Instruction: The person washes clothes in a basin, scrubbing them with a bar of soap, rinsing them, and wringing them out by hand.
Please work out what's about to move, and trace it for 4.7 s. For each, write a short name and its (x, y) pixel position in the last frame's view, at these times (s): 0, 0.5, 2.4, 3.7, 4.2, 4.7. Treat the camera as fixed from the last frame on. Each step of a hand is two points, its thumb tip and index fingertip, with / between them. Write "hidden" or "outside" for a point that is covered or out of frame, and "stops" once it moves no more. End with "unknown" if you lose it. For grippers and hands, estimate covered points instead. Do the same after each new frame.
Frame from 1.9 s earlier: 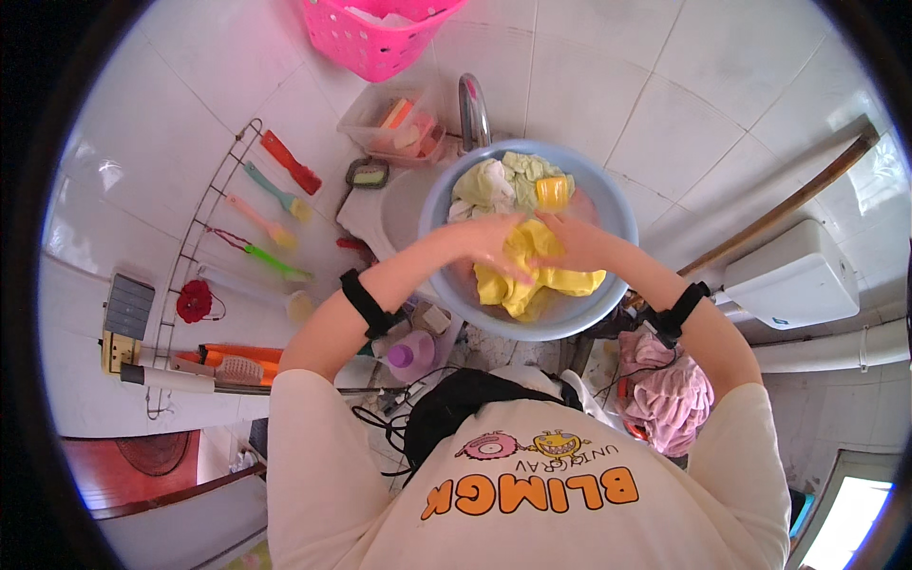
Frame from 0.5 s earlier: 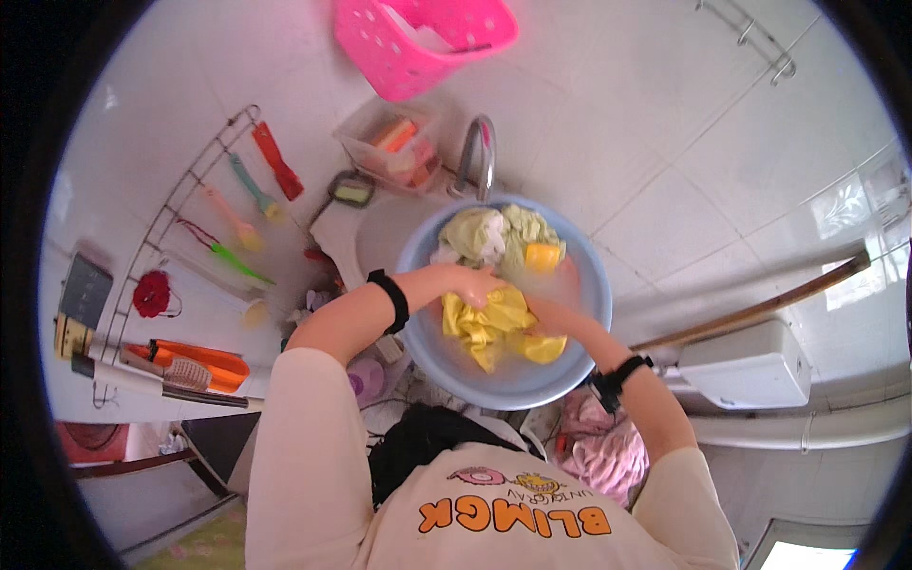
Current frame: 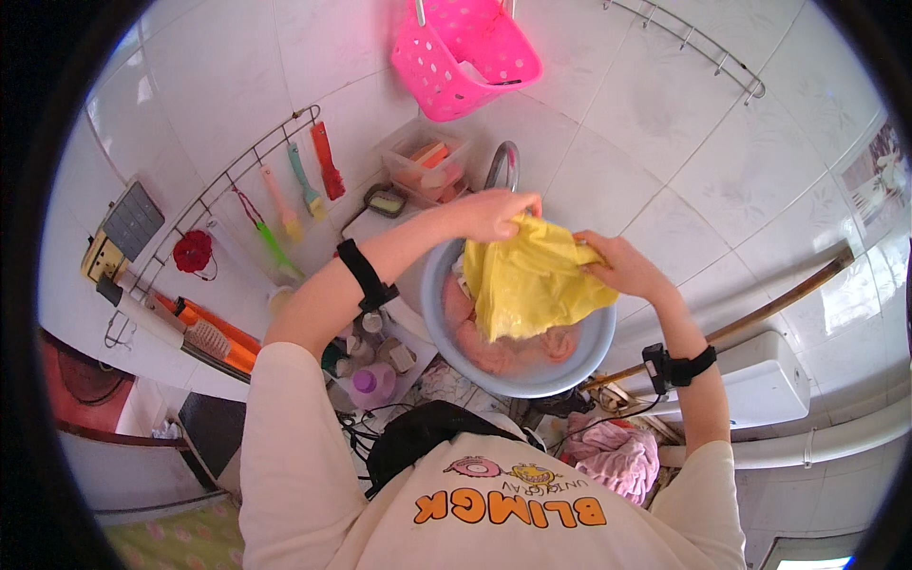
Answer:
yellow shorts: (533, 278) (516, 312) (517, 326) (526, 300) (520, 313) (526, 304)
left hand: (509, 229)/(533, 215) (498, 284)/(516, 269) (494, 312)/(513, 297) (477, 322)/(504, 309) (478, 355)/(488, 351) (494, 356)/(499, 345)
right hand: (590, 271)/(576, 241) (563, 307)/(553, 283) (550, 330)/(551, 320) (535, 360)/(543, 337) (522, 378)/(518, 360) (525, 365)/(528, 361)

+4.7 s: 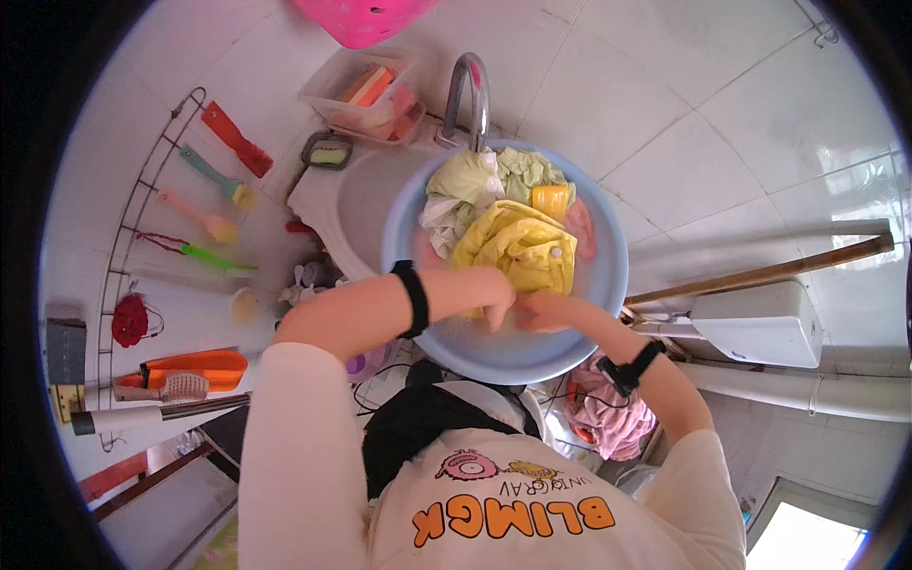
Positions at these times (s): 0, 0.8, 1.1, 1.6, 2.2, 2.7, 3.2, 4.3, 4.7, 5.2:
yellow shorts: (519, 249) (509, 286) (580, 237) (555, 258) (500, 283) (483, 301) (490, 285) (502, 276) (498, 273) (484, 242)
left hand: (488, 321)/(492, 303) (520, 251)/(518, 225) (590, 113)/(587, 57) (541, 167)/(541, 117) (455, 315)/(479, 269) (460, 311)/(477, 267) (475, 272)/(493, 255) (473, 315)/(501, 256) (468, 343)/(494, 261) (462, 326)/(478, 279)
right hand: (525, 323)/(527, 316) (569, 272)/(573, 232) (676, 204)/(682, 150) (636, 218)/(640, 166) (525, 343)/(508, 295) (516, 309)/(498, 270) (520, 286)/(503, 263) (528, 321)/(523, 270) (534, 338)/(513, 267) (539, 316)/(534, 300)

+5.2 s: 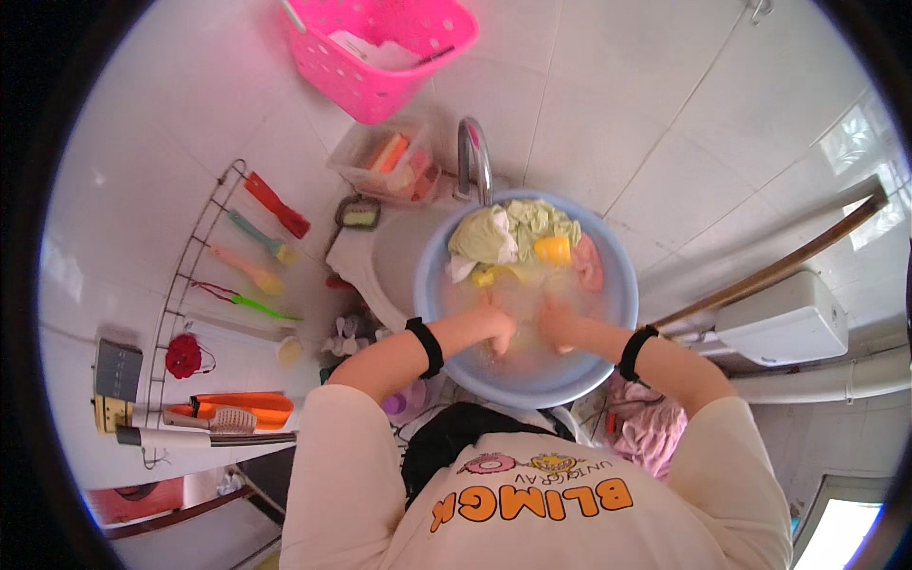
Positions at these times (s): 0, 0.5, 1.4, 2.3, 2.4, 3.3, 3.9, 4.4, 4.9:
yellow shorts: (510, 282) (534, 301) (522, 320) (509, 332) (509, 335) (522, 290) (504, 307) stops
yellow soap bar: (553, 249) (553, 249) (553, 249) (553, 249) (553, 249) (565, 242) (591, 246) (459, 193) (389, 162)
left hand: (495, 360)/(508, 317) (517, 328)/(512, 282) (514, 320)/(520, 276) (501, 327)/(505, 299) (503, 319)/(504, 300) (500, 292)/(501, 255) (498, 279)/(489, 248) (458, 207)/(468, 219) (396, 170)/(399, 177)
right hand: (567, 346)/(561, 332) (551, 291)/(551, 279) (555, 315)/(552, 271) (540, 325)/(542, 302) (540, 318)/(545, 304) (563, 259)/(571, 243) (575, 249)/(581, 238) (461, 170)/(450, 175) (459, 212)/(453, 227)

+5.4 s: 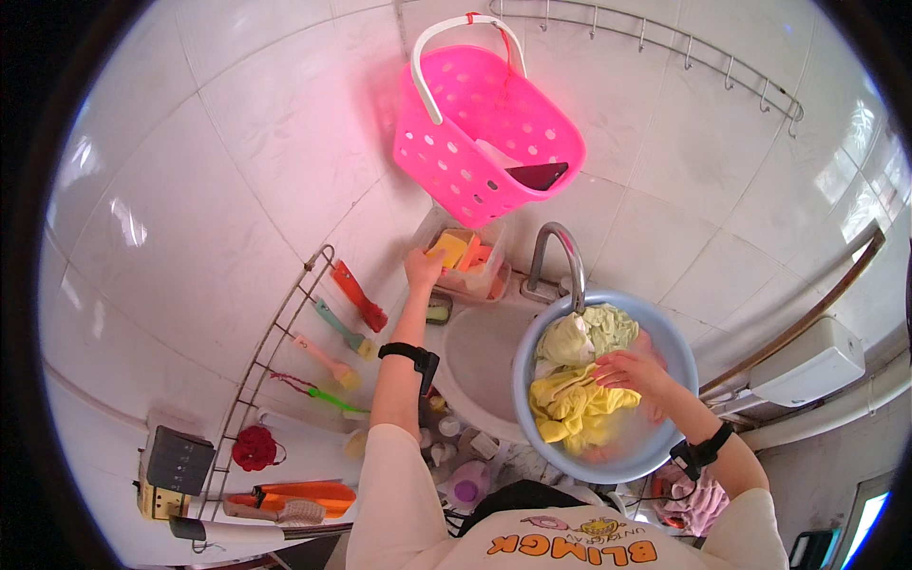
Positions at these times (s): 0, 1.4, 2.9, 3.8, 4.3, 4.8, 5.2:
yellow shorts: (577, 403) (590, 395) (603, 384) stops
pink knit garment: (648, 363) (652, 385) (644, 382) (663, 391) (668, 422) (730, 433) (676, 423)
left hand: (443, 250)/(437, 255) (575, 391)/(598, 347) (607, 433)/(618, 423) (608, 440)/(599, 440) (619, 390)/(619, 398) (621, 311)/(618, 321) (611, 374)/(612, 374)
right hand: (611, 357)/(598, 364) (645, 365)/(637, 356) (641, 432)/(641, 389) (668, 376)/(665, 372) (621, 431)/(622, 412) (667, 365)/(666, 361) (656, 370)/(657, 345)

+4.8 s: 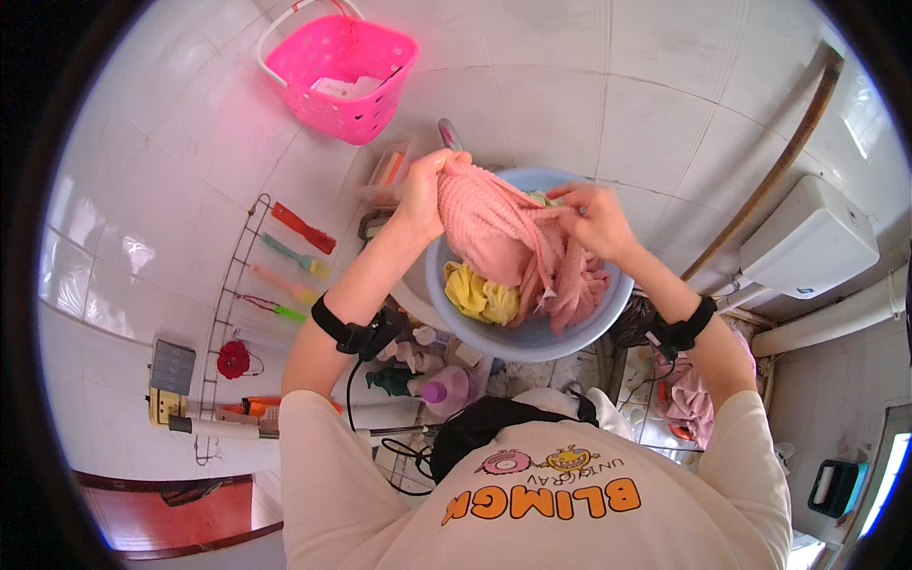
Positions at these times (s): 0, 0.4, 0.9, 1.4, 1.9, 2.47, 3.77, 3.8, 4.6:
yellow shorts: (480, 292) (480, 292) (499, 272) (498, 268) (469, 226) (460, 156) (536, 241) (535, 243) (506, 203)
pink knit garment: (520, 242) (527, 264) (551, 268) (550, 305) stops
left hand: (455, 164)/(454, 173) (516, 241)/(518, 241) (491, 261)/(477, 254) (487, 243)/(485, 235) (456, 144)/(469, 129) (421, 162)/(463, 148) (513, 279)/(514, 262) (513, 282)/(514, 266) (464, 191)/(450, 142)
right hand: (566, 220)/(568, 217) (582, 236)/(578, 211) (598, 258)/(586, 214) (539, 252)/(536, 219) (493, 169)/(508, 124) (489, 25)/(485, 31) (574, 273)/(585, 251) (574, 276)/(587, 253) (595, 153)/(586, 137)

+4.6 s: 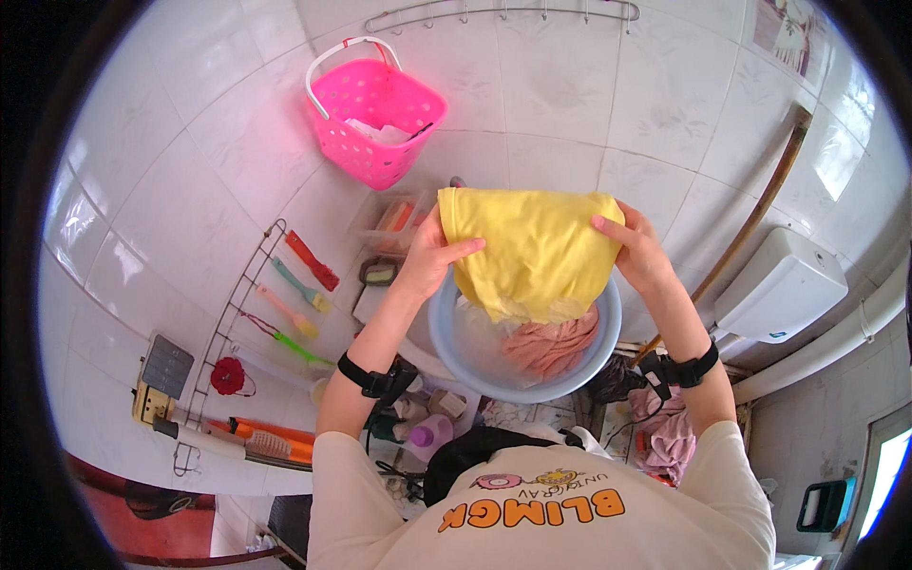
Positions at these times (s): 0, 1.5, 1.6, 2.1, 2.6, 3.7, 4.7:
yellow shorts: (530, 249) (528, 288) (529, 292) (537, 304) (534, 311) (521, 274) (537, 312)
left hand: (483, 241)/(473, 196) (525, 302)/(523, 291) (529, 319)/(523, 309) (541, 361)/(532, 352) (525, 357)/(528, 346) (515, 253)/(534, 256) (525, 350)/(518, 344)
right hand: (596, 215)/(587, 201) (557, 297)/(551, 296) (556, 314)/(562, 304) (546, 353)/(555, 353) (553, 355)/(556, 355) (531, 258)/(541, 267) (554, 349)/(560, 342)

